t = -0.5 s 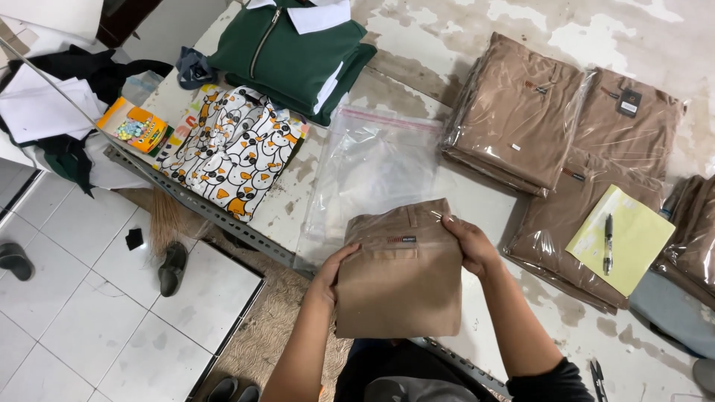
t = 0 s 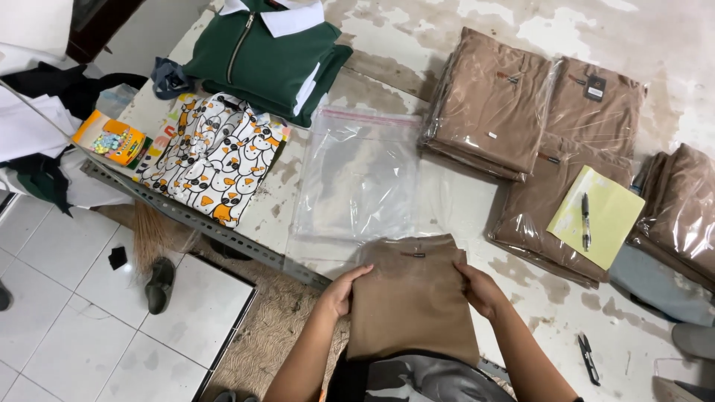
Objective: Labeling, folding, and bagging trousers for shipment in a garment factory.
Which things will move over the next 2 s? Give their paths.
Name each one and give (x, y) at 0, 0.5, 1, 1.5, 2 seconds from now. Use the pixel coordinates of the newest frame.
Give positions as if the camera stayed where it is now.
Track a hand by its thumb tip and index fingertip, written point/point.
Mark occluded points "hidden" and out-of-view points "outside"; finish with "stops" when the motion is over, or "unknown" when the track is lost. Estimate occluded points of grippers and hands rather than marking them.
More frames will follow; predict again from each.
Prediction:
folded brown trousers: (411, 299) (416, 296) (419, 299) (426, 304) (434, 269)
clear plastic bag: (407, 229) (419, 257) (421, 284) (428, 295) (435, 260)
left hand: (373, 265)/(377, 273) (381, 308)/(377, 292) (376, 337)/(378, 329) (378, 344)/(383, 335) (390, 321)/(387, 306)
right hand: (451, 255)/(451, 263) (459, 298)/(450, 298) (468, 335)/(453, 345) (486, 342)/(463, 352) (496, 314)/(485, 317)

